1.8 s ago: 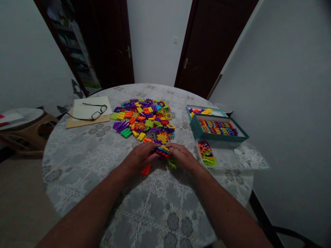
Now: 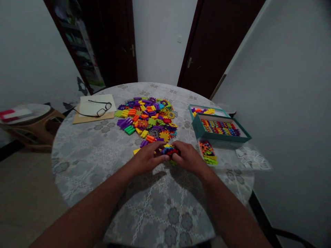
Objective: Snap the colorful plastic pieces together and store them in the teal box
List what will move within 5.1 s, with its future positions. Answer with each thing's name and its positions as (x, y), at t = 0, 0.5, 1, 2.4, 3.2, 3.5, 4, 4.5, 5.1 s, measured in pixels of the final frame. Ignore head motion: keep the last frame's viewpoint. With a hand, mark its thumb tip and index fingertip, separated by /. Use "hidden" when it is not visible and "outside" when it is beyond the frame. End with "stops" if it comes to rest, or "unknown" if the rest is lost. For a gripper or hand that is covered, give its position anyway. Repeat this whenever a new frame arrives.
stack of colorful gears: (169, 150) (165, 164) (168, 164) (166, 163) (168, 162) (172, 164) (202, 148) (235, 118) (233, 124)
left hand: (168, 156)/(168, 147) (162, 171)/(168, 162) (162, 171)/(167, 161) (161, 167)/(166, 159) (164, 165)/(168, 161) (168, 165)/(171, 162) (173, 156)/(174, 150) (165, 149)/(165, 149) (165, 151)/(166, 150)
right hand: (173, 155)/(170, 153) (167, 171)/(162, 159) (170, 173)/(163, 161) (167, 170)/(163, 160) (169, 171)/(167, 163) (173, 171)/(173, 166) (197, 153)/(196, 152) (235, 118)/(239, 121) (230, 121)/(238, 120)

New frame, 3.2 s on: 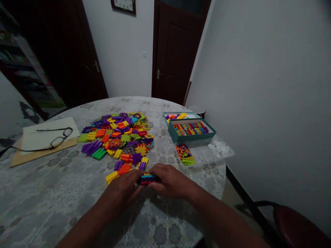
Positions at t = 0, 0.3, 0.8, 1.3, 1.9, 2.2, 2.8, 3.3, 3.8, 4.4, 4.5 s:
stack of colorful gears: (147, 178) (153, 178) (177, 154) (202, 119) (203, 124) (202, 123) (199, 124) stops
left hand: (143, 184)/(147, 177) (148, 182)/(151, 177) (150, 170)/(151, 164) (141, 166)/(142, 165) (141, 168)/(143, 166) (140, 166)/(142, 165) (131, 162)/(132, 158) (131, 165)/(132, 159) (137, 171)/(138, 164) (141, 169)/(142, 161) (142, 169)/(142, 162)
right hand: (149, 188)/(146, 180) (154, 187)/(153, 180) (173, 160)/(173, 159) (202, 119)/(206, 120) (200, 122)/(205, 120) (204, 118)/(206, 118) (150, 168)/(149, 163) (152, 167)/(146, 159) (147, 168)/(143, 163) (148, 164)/(145, 161) (144, 169)/(140, 164)

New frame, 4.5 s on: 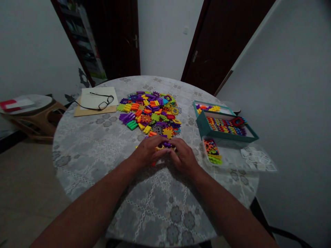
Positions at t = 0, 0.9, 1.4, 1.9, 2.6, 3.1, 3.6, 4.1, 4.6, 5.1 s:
purple and yellow ribbed block cluster: (167, 146) (165, 145) (170, 149) (171, 154) (147, 129) (156, 138) (159, 140) (163, 147) (146, 128) (144, 128)
left hand: (167, 149)/(168, 143) (165, 148)/(167, 146) (169, 153)/(174, 150) (173, 161)/(177, 152) (152, 134)/(151, 129) (159, 143)/(160, 137) (160, 145)/(162, 139) (164, 156)/(166, 148) (149, 131)/(147, 122) (146, 128)/(146, 122)
right hand: (170, 150)/(166, 145) (174, 147)/(169, 140) (176, 145)/(171, 135) (173, 153)/(172, 133) (155, 167)/(154, 165) (149, 170)/(150, 160) (155, 162)/(157, 160) (167, 148)/(166, 145) (157, 158)/(150, 150) (155, 162)/(149, 155)

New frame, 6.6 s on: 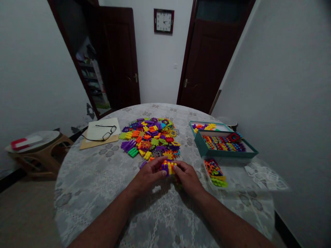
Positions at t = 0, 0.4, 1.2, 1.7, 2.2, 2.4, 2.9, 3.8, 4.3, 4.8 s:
lime green triangle piece: (182, 181) (182, 181) (182, 181) (182, 181) (182, 181) (182, 181) (182, 181) (182, 181) (181, 182) (179, 172)
purple and yellow ribbed block cluster: (169, 167) (168, 167) (166, 174) (171, 174) (174, 173) (178, 167) (207, 119) (202, 127) stops
orange ribbed block: hidden hidden hidden hidden (170, 177) (174, 171) (203, 121) hidden hidden hidden
yellow ribbed block: (138, 177) (138, 177) (138, 177) (138, 177) (138, 177) (138, 177) (138, 177) (138, 177) (138, 177) (162, 173)
left hand: (169, 173)/(169, 159) (169, 176)/(171, 162) (168, 184)/(171, 160) (171, 177)/(170, 159) (173, 172)/(171, 163) (171, 169)/(169, 162) (164, 165)/(163, 160) (151, 157)/(152, 153) (144, 166)/(143, 158) (164, 175)/(163, 168)
right hand: (172, 165)/(170, 165) (167, 175)/(168, 160) (171, 188)/(161, 173) (169, 182)/(162, 172) (168, 175)/(171, 170) (174, 168)/(174, 164) (204, 120)/(205, 118) (203, 116)/(204, 113) (184, 187)/(183, 179) (179, 176)/(178, 179)

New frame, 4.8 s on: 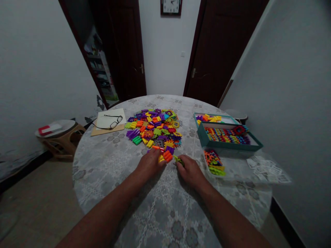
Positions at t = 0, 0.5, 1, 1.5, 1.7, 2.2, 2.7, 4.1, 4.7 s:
lime green triangle piece: (177, 159) (175, 162) (176, 162) (172, 168) stops
orange-red ribbed block: (168, 156) (168, 156) (168, 156) (168, 156) (170, 154) (169, 157) (165, 161) stops
left hand: (164, 161)/(163, 155) (163, 158)/(167, 150) (158, 162)/(168, 149) (161, 156)/(166, 148) (162, 156)/(164, 148) (164, 159)/(167, 153) (169, 166)/(170, 162) (163, 165)/(166, 156) (164, 165)/(169, 154)
right hand: (178, 163)/(177, 165) (177, 164)/(172, 162) (178, 162)/(175, 161) (174, 164)/(170, 159) (175, 158)/(172, 149) (172, 157)/(174, 156) (170, 161)/(172, 160) (178, 155)/(173, 149) (170, 161)/(171, 162)

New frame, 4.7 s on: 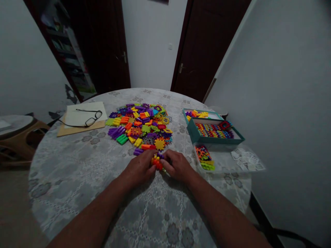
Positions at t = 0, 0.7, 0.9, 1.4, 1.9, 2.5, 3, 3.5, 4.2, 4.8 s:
yellow ribbed block: (156, 159) (158, 157) (162, 155) (159, 160) (194, 112) (199, 114) hidden hidden hidden hidden
orange-red ribbed block: (158, 165) (163, 161) (164, 160) (162, 165) hidden hidden hidden hidden hidden hidden
long orange and red ribbed block: (148, 147) (148, 147) (148, 147) (148, 147) (148, 147) (148, 147) (148, 147) (152, 152) (152, 156) (154, 154)
purple ribbed block: (138, 152) (138, 152) (138, 152) (138, 152) (139, 153) (139, 153) (141, 153) (147, 157) (149, 163) (147, 163)
left hand: (155, 166)/(160, 154) (161, 161)/(161, 153) (159, 152)/(160, 150) (158, 151)/(163, 156) (146, 144)/(147, 145) (134, 155)/(138, 146) (140, 156)/(142, 152) (148, 159)/(148, 155) (153, 157)/(153, 158) (151, 153)/(154, 147)
right hand: (162, 162)/(163, 162) (160, 165)/(158, 156) (162, 163)/(162, 155) (156, 168)/(154, 158) (191, 116)/(192, 115) (198, 110)/(200, 107) (169, 152)/(166, 149) (155, 156)/(152, 152) (157, 160)/(154, 159) (161, 156)/(158, 152)

